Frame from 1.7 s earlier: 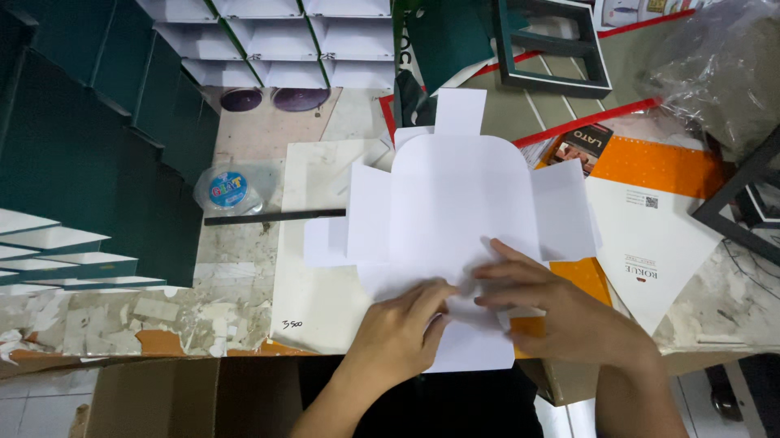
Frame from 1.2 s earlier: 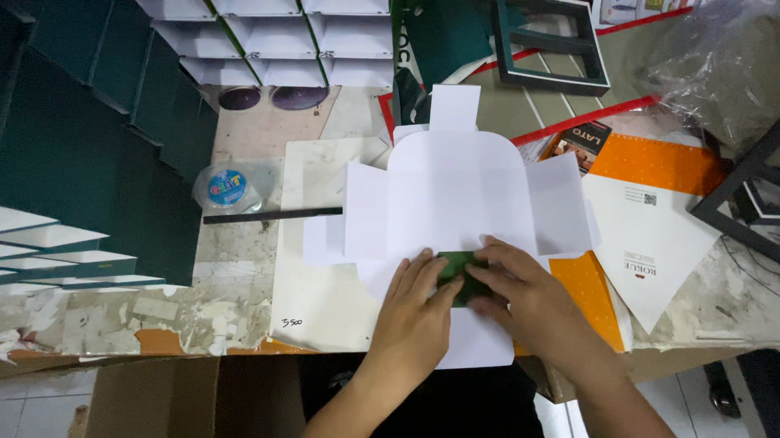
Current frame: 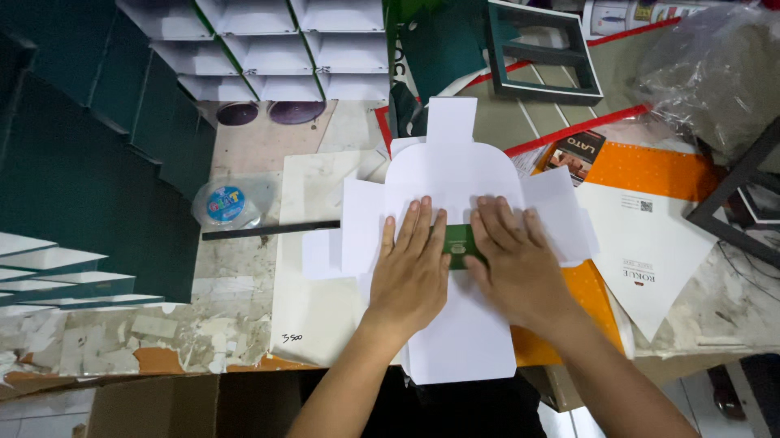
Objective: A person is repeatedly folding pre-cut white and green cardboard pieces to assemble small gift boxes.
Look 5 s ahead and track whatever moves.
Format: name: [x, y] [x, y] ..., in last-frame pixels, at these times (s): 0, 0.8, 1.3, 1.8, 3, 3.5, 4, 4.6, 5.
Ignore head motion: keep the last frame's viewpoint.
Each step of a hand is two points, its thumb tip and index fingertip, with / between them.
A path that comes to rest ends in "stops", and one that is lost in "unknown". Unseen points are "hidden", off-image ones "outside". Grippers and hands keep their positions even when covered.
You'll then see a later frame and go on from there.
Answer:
white and green cardboard gift box: [456, 209] [453, 206] [455, 208] [457, 231] [458, 281] [460, 301] stops
left hand: [444, 252]/[442, 215] [457, 254]/[462, 222] [460, 255]/[463, 221] [505, 303]/[504, 301] [398, 296]/[405, 243] [414, 293]/[397, 232] [414, 288]/[409, 249] [416, 290]/[410, 250] [418, 272]/[413, 255]
right hand: [465, 255]/[471, 214] [480, 265]/[474, 233] [486, 274]/[465, 247] [540, 284]/[543, 252] [521, 294]/[509, 241] [509, 282]/[494, 233] [508, 284]/[496, 240] [504, 306]/[500, 260] [502, 271]/[491, 243]

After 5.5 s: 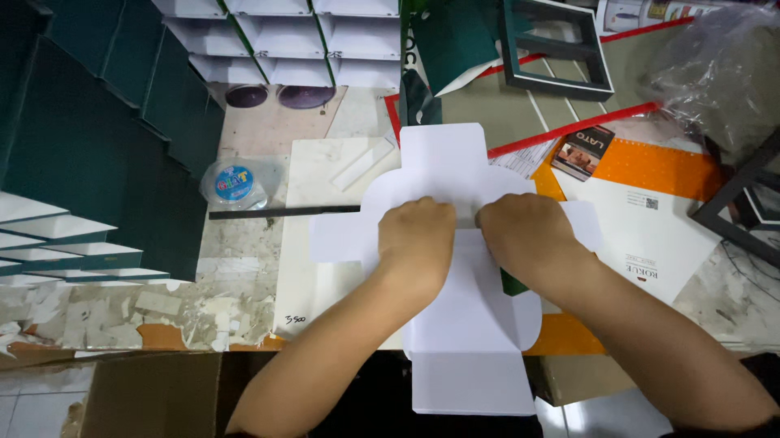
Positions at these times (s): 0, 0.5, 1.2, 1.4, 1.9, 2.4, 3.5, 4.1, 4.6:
white and green cardboard gift box: [468, 298] [469, 298] [464, 210] [438, 185] [454, 250] [460, 281] [462, 298] [454, 295] [454, 299]
left hand: [419, 241]/[434, 243] [429, 241]/[443, 246] [379, 229]/[372, 142] [389, 231]/[360, 211] [409, 269]/[400, 241] [407, 263]/[405, 257] [407, 293]/[423, 272] [413, 288]/[426, 258] [431, 342]/[419, 228]
right hand: [509, 236]/[508, 235] [502, 228]/[506, 237] [565, 271]/[633, 223] [496, 298]/[538, 257] [524, 257]/[511, 233] [502, 265]/[495, 254] [488, 299]/[465, 265] [492, 296]/[466, 257] [478, 326]/[441, 253]

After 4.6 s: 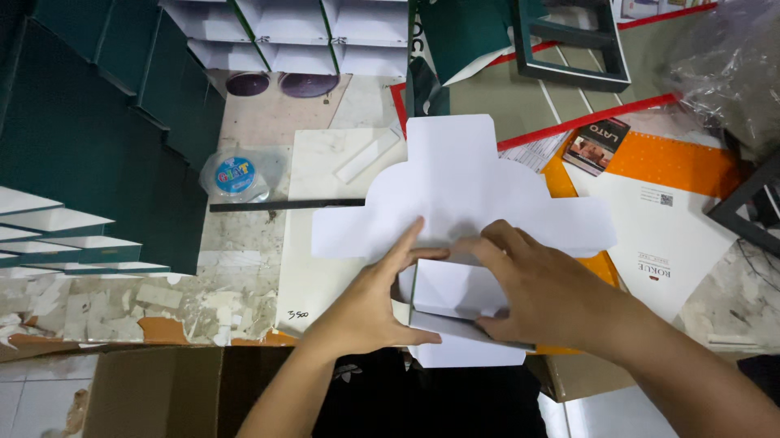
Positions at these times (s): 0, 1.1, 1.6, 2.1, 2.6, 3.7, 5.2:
white and green cardboard gift box: [461, 298] [470, 293] [478, 280] [489, 217] [467, 211] [467, 235] [468, 261]
left hand: [436, 343]/[425, 225] [428, 273]/[436, 282] [445, 254]/[455, 259] [452, 244]/[440, 163] [433, 227]/[417, 151] [426, 237]/[438, 173] [416, 235]/[437, 223]
right hand: [485, 326]/[448, 250] [522, 273]/[510, 274] [519, 247]/[507, 253] [511, 206]/[536, 148] [486, 234]/[515, 180] [480, 219]/[495, 158] [467, 233]/[476, 189]

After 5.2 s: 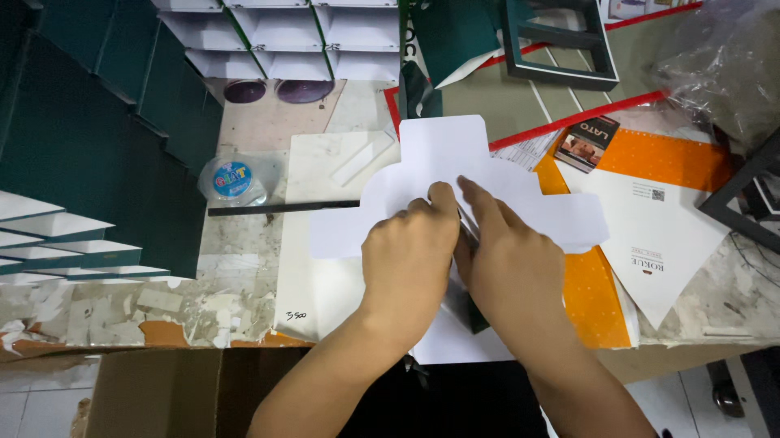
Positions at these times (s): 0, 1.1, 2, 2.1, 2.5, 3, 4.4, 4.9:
white and green cardboard gift box: [461, 258] [455, 263] [462, 250] [462, 250] [409, 189] [515, 209] [464, 256] [454, 226]
left hand: [410, 233]/[429, 221] [426, 232]/[431, 204] [425, 234]/[429, 196] [418, 238]/[428, 196] [388, 189]/[349, 144] [485, 271]/[430, 200] [435, 233]/[440, 216] [417, 211]/[414, 168]
right hand: [460, 230]/[467, 187] [470, 228]/[463, 184] [490, 217]/[460, 178] [490, 215]/[458, 177] [460, 223]/[539, 147] [529, 193]/[536, 148] [473, 226]/[471, 184] [470, 234]/[478, 181]

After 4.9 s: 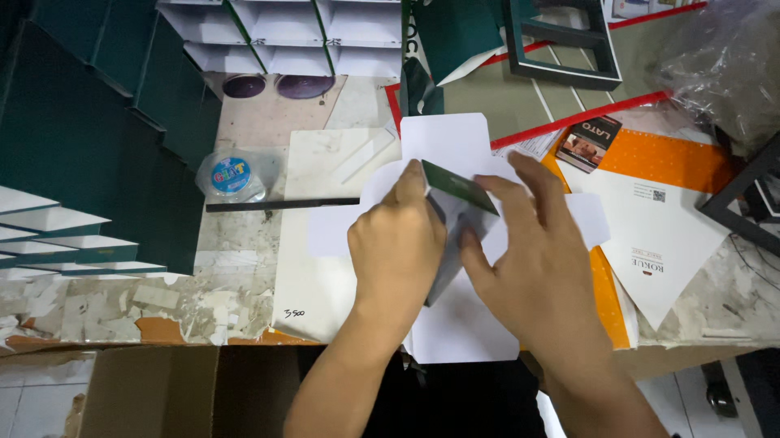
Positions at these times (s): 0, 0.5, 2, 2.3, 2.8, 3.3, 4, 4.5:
white and green cardboard gift box: [453, 225] [470, 249] [455, 261] [459, 255] [431, 248] [465, 278] [258, 321] hidden
left hand: [416, 210]/[413, 166] [432, 221]/[439, 187] [447, 222]/[467, 178] [432, 213]/[467, 182] [322, 254]/[386, 149] [405, 307]/[468, 188] [248, 351]/[218, 251] [226, 366]/[161, 322]
right hand: [471, 233]/[479, 179] [471, 208]/[460, 189] [503, 215]/[505, 207] [467, 240]/[452, 230] [465, 288]/[443, 272] [485, 329]/[479, 271] [489, 333]/[455, 316] [471, 374]/[447, 314]

